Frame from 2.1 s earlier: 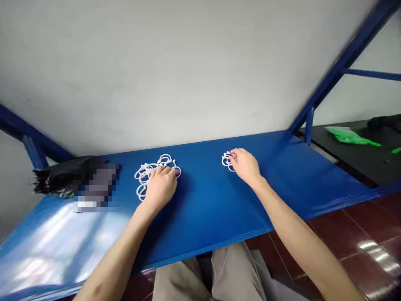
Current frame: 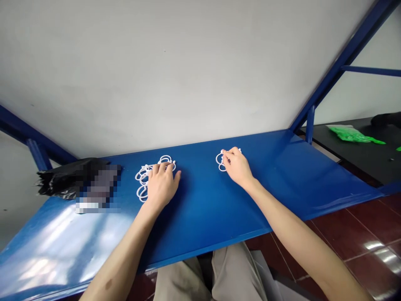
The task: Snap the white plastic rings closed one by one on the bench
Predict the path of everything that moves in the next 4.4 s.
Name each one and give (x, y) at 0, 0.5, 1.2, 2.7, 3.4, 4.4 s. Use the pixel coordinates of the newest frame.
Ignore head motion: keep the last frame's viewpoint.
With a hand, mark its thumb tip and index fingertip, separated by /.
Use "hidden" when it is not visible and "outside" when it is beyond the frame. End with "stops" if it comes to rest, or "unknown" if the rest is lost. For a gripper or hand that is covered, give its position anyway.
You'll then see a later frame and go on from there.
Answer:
white plastic ring: (171, 166) (173, 168) (199, 175) (210, 169) (236, 155) hidden
white plastic ring: (165, 160) (165, 160) (165, 160) (165, 160) (170, 169) (207, 172)
left hand: (179, 171)/(176, 166) (177, 171)/(176, 174) (201, 183)/(203, 184) (193, 174)/(191, 164) (173, 173)/(172, 171) (184, 178)/(185, 178)
right hand: (223, 155)/(219, 153) (225, 152)/(224, 151) (204, 169)/(200, 169) (213, 165)/(206, 164) (233, 151)/(233, 145) (209, 169)/(207, 169)

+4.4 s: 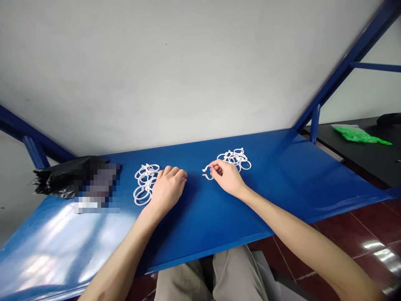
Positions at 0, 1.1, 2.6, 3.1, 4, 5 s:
white plastic ring: (209, 172) (199, 184) hidden hidden hidden hidden
white plastic ring: hidden (176, 177) (202, 180) (201, 183) (246, 164) hidden
left hand: (185, 177)/(186, 178) (198, 179)/(197, 183) (199, 181)/(197, 184) (198, 178)/(199, 180) (167, 184)/(175, 179) (176, 175)/(179, 172)
right hand: (211, 169)/(208, 169) (204, 184)/(198, 185) (205, 176)/(203, 171) (203, 180)/(198, 185) (244, 159)/(243, 161) (212, 171)/(210, 169)

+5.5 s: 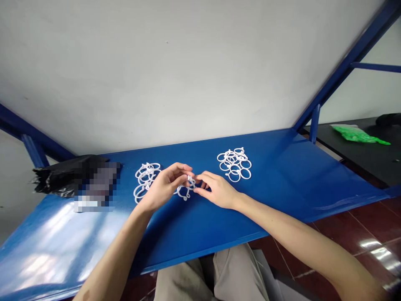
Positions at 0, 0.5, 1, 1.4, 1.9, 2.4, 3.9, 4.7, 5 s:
white plastic ring: (187, 184) (194, 178) (196, 187) (197, 188) (204, 182) (199, 183) hidden hidden hidden
white plastic ring: hidden hidden hidden hidden hidden hidden (178, 170) (201, 176) (200, 177)
left hand: (189, 174)/(191, 171) (198, 185)/(197, 168) (199, 187)/(197, 189) (194, 186)/(197, 186) (186, 175)/(191, 173) (196, 178)/(198, 180) (176, 171)/(176, 174) (182, 177)/(191, 175) (195, 176)/(195, 172)
right hand: (195, 191)/(193, 183) (198, 180)/(199, 182) (200, 183)/(193, 182) (200, 184)/(196, 183) (203, 174)/(201, 176) (202, 181)/(200, 183) (220, 163)/(217, 163) (205, 174)/(201, 171) (204, 176)/(200, 172)

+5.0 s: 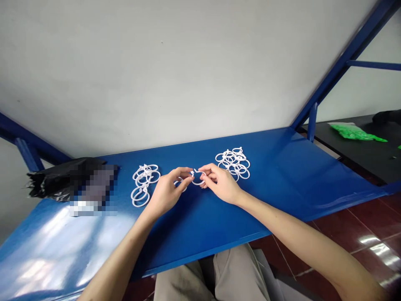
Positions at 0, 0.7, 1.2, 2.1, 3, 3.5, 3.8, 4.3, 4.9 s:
white plastic ring: (198, 178) (200, 182) (233, 157) hidden hidden hidden hidden hidden hidden
white plastic ring: hidden hidden (178, 185) (179, 178) (196, 182) (198, 177) (194, 186) (197, 196) (228, 165)
white plastic ring: hidden hidden hidden hidden (185, 178) (180, 179) (176, 180) (171, 181) (174, 182)
left hand: (193, 177)/(193, 173) (197, 179)/(200, 177) (180, 179)/(183, 179) (176, 172)/(177, 174) (185, 174)/(183, 178) (193, 175)/(195, 173) (195, 177)/(194, 171) (198, 181)/(197, 178) (167, 181)/(179, 178)
right hand: (202, 177)/(199, 173) (201, 180)/(197, 182) (231, 158)/(229, 159) (220, 162)/(218, 165) (199, 182)/(197, 179) (203, 176)/(195, 169) (198, 182)/(197, 184) (198, 189)/(198, 194) (227, 162)/(223, 164)

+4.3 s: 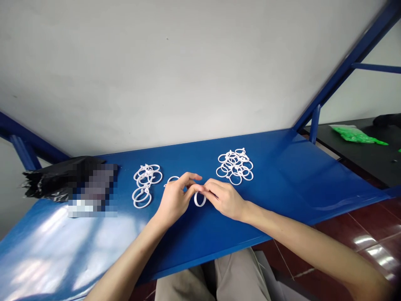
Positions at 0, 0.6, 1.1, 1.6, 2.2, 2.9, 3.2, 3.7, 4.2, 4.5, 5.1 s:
white plastic ring: (200, 197) (231, 166) hidden hidden hidden hidden hidden hidden hidden hidden hidden
white plastic ring: (173, 182) (176, 183) (182, 184) (195, 188) (202, 187) (232, 159) (232, 163) hidden hidden hidden hidden
white plastic ring: hidden hidden hidden (154, 169) (154, 169) (156, 170) (157, 170) (177, 163) (203, 176) (201, 181) (204, 183)
left hand: (201, 182)/(200, 179) (168, 181)/(181, 178) (178, 178)/(178, 180) (194, 178)/(196, 185) (197, 185)/(201, 189) (171, 170)/(171, 162) (159, 173)/(161, 171) (179, 169)/(178, 168) (200, 180)/(197, 179) (196, 174)/(197, 175) (199, 179)/(200, 180)
right hand: (201, 191)/(201, 196) (230, 163)/(225, 164) (227, 161)/(224, 163) (201, 189)/(197, 190) (203, 187)/(205, 193) (229, 157)/(226, 159) (230, 163)/(226, 164) (221, 163)/(219, 163) (208, 175)/(205, 168) (205, 180)/(200, 177) (205, 181)/(198, 181)

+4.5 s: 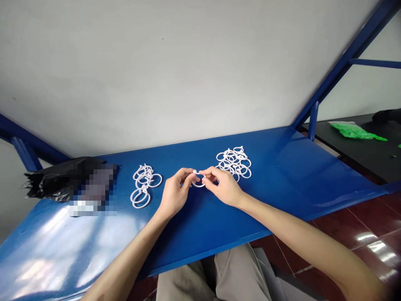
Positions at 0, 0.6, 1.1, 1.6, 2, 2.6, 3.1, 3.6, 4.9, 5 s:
white plastic ring: (199, 179) (201, 181) (234, 155) hidden hidden hidden hidden hidden hidden hidden
white plastic ring: (155, 181) (155, 181) (155, 181) (153, 179) (163, 174) (200, 178) (201, 184) (232, 157) hidden hidden
tangled white plastic rings: hidden hidden hidden hidden hidden (149, 174) (149, 174) (154, 170) (159, 172) (160, 174)
left hand: (195, 173)/(196, 173) (197, 177)/(198, 178) (153, 170)/(152, 171) (154, 169)/(156, 170) (162, 163)/(163, 162) (197, 176)/(195, 177) (200, 184)/(196, 187) (156, 170)/(150, 165) (156, 164)/(157, 166) (157, 163)/(159, 165)
right hand: (203, 178)/(198, 175) (203, 179)/(197, 180) (232, 154)/(228, 152) (231, 154)/(230, 152) (217, 162)/(214, 159) (202, 178)/(200, 176) (201, 187)/(196, 188) (228, 154)/(224, 153) (215, 164)/(211, 164) (210, 170)/(206, 169)

